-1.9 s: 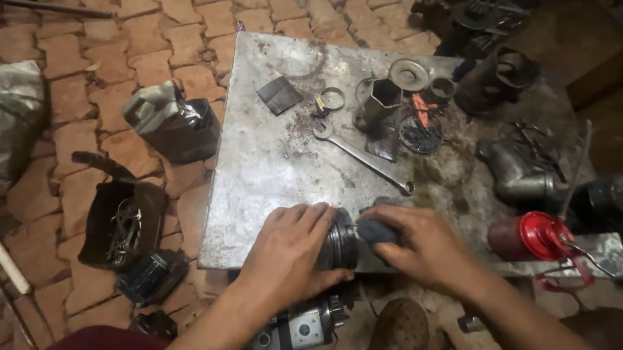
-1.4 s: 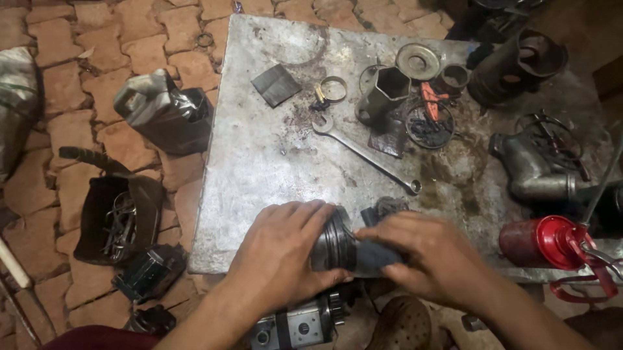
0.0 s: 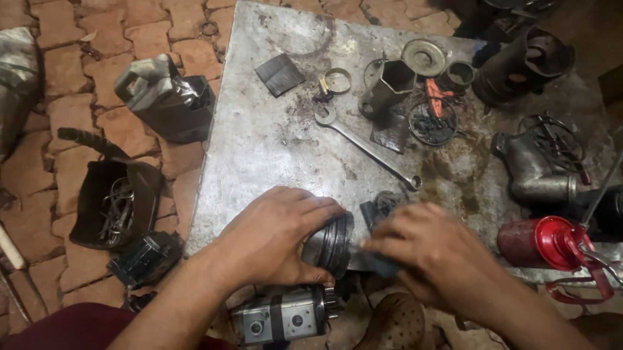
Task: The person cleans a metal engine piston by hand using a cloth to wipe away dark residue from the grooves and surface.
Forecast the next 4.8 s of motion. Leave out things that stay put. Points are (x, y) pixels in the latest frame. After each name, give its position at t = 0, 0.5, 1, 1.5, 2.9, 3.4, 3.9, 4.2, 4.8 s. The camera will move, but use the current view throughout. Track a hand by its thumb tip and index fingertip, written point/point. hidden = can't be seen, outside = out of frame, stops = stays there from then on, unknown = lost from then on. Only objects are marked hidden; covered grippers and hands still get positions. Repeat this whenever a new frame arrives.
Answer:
thin curved metal ring piece: (352, 248) (353, 238) (356, 232) (352, 235) (353, 254) (352, 257) (355, 255) (357, 253) (357, 245)
left hand: (327, 285)/(338, 210) (326, 284)/(339, 209) (327, 286)/(341, 211) (323, 282)/(340, 209) (316, 281)/(341, 213) stops
right hand: (391, 271)/(363, 247) (400, 267)/(365, 239) (398, 262)/(365, 233) (396, 267)/(365, 237) (392, 274)/(362, 249) (391, 278)/(369, 253) (397, 276)/(372, 248) (399, 280)/(371, 250) (389, 281)/(368, 253)

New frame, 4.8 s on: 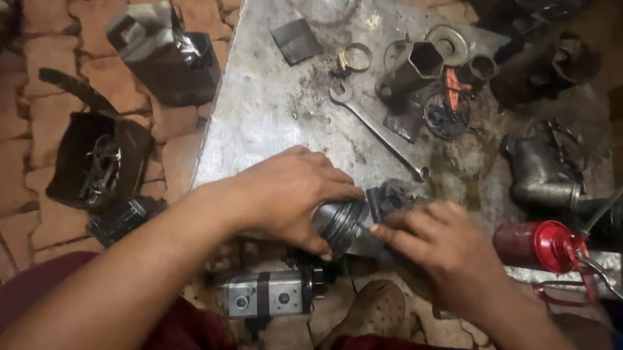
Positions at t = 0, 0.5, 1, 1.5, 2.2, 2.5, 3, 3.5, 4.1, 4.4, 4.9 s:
dark blue cloth: (394, 253) (395, 250) (391, 247) (392, 246) (385, 265) (392, 249) (393, 246) (393, 245) (383, 269) (377, 274) (380, 282)
left hand: (321, 260)/(355, 193) (323, 254)/(356, 191) (326, 251)/(356, 194) (326, 250)/(355, 197) (352, 192)/(349, 189) (353, 192)/(349, 192) (352, 197)/(350, 190) (355, 196)/(350, 190) stops
right hand: (392, 264)/(376, 235) (394, 259)/(378, 230) (397, 260)/(380, 229) (401, 259)/(380, 227) (390, 263)/(373, 231) (401, 262)/(380, 228) (399, 260)/(382, 224) (397, 262)/(380, 225) (393, 274)/(368, 241) (391, 270)/(368, 241) (387, 283)/(368, 252)

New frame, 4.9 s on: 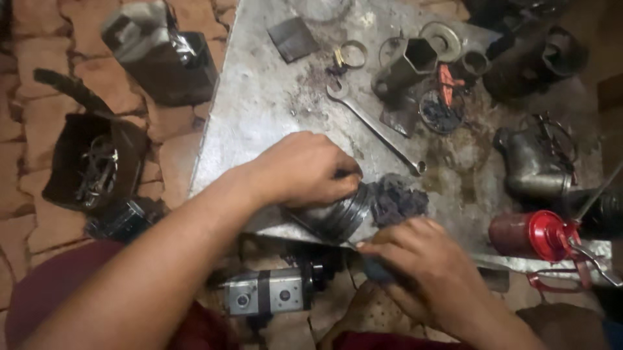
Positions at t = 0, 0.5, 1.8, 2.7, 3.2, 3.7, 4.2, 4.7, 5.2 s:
dark blue cloth: (380, 268) (395, 246) (381, 245) (374, 245) (368, 244) (385, 239) (399, 222) (394, 228) (399, 215)
thin curved metal ring piece: hidden (373, 215) hidden hidden (368, 187) (370, 189) (372, 186) (374, 184) (369, 173)
left hand: (354, 182)/(350, 175) (337, 175)/(322, 183) (357, 214)/(373, 184) (347, 186)/(336, 176) (345, 179)/(338, 169) (347, 182)/(336, 174) (347, 181)/(339, 174) (346, 188)/(340, 178) (344, 183)/(342, 171)
right hand: (386, 269)/(367, 240) (389, 244)/(375, 220) (382, 239)/(381, 224) (379, 226)/(354, 225) (389, 232)/(371, 213) (392, 213)/(360, 227) (414, 218)/(392, 206) (382, 215)/(378, 207) (417, 210)/(412, 199)

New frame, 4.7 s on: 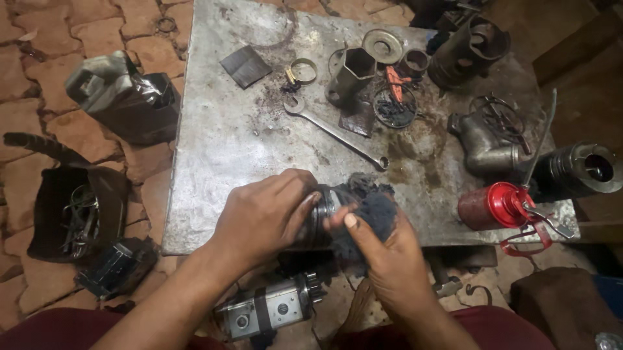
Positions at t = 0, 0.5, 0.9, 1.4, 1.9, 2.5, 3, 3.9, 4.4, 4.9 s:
grooved metal engine piston: (302, 214) (299, 214) (297, 212) (298, 213) (293, 212) (293, 200) stops
dark blue cloth: (366, 227) (369, 215) (363, 232) (369, 205) (368, 215) (363, 225) (357, 224) (352, 208) stops
thin curved metal ring piece: (339, 191) (332, 182) (334, 183) (337, 185) (339, 197) hidden hidden hidden hidden (326, 194)
left hand: (314, 199)/(307, 191) (312, 195)/(308, 183) (313, 195)/(308, 186) (318, 199)/(307, 195) (329, 214)/(320, 178) (338, 215)/(331, 206) (341, 211)/(332, 203) (331, 186)/(323, 192) (334, 199)/(334, 188) (335, 203)/(333, 193)
right hand: (353, 218)/(349, 211) (382, 207)/(378, 198) (355, 225)/(359, 213) (368, 207)/(375, 195) (371, 222)/(371, 205) (365, 211)/(366, 197) (355, 223)/(347, 217) (368, 233)/(368, 202) (373, 198)/(360, 196) (372, 200)/(351, 203)

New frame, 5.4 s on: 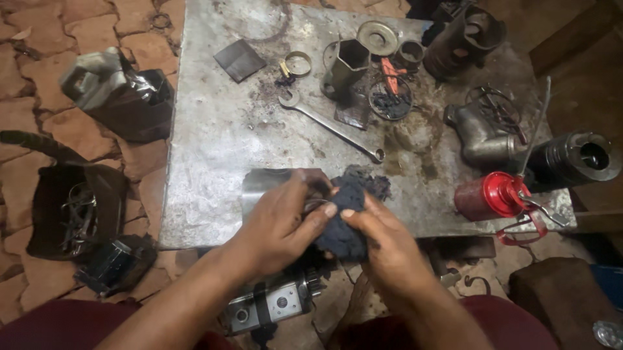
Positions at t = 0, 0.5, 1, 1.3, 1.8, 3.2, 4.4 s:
grooved metal engine piston: (286, 196) (287, 194) (287, 194) (288, 193) (287, 188) (293, 203) (299, 205)
dark blue cloth: (345, 220) (361, 237) (347, 221) (329, 241) (334, 245) (329, 241) (336, 254)
thin curved metal ring piece: (317, 201) (330, 196) (329, 190) (318, 208) (331, 209) (327, 201) (336, 212)
left hand: (328, 209)/(324, 187) (318, 215)/(302, 146) (283, 236)/(285, 159) (286, 235)/(287, 163) (290, 221)/(279, 162) (296, 240)/(284, 180) (285, 219)/(299, 170)
right hand: (350, 211)/(331, 193) (376, 190)/(364, 223) (350, 203)/(339, 219) (318, 225)/(316, 234) (343, 225)/(327, 243) (336, 214)/(322, 238) (346, 226)/(327, 245)

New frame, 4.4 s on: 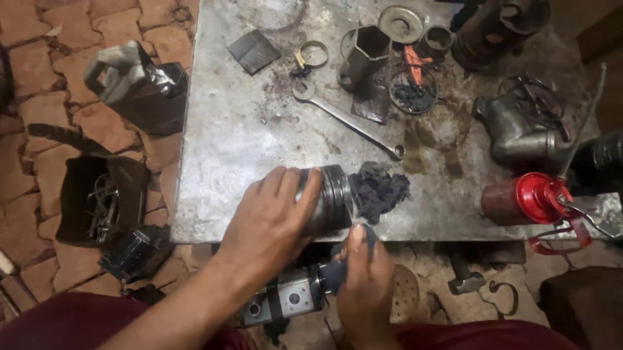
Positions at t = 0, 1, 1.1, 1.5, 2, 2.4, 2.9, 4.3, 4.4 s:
thin curved metal ring piece: (350, 210) (352, 204) (352, 203) (353, 204) (347, 201) (351, 211) (351, 202) (354, 196) (355, 196)
left hand: (296, 214)/(312, 164) (297, 216)/(315, 172) (295, 217)/(313, 174) (300, 220)/(314, 172) (307, 230)/(315, 166) (328, 239)/(321, 167) (321, 244)/(322, 179) (327, 250)/(326, 179) (328, 247)/(327, 177)
right hand: (359, 226)/(339, 244) (358, 225)/(337, 246) (357, 216)/(340, 245) (355, 223)/(337, 248) (353, 223)/(335, 237) (360, 227)/(340, 248) (360, 222)/(341, 243) (362, 212)/(339, 238) (363, 215)/(340, 239)

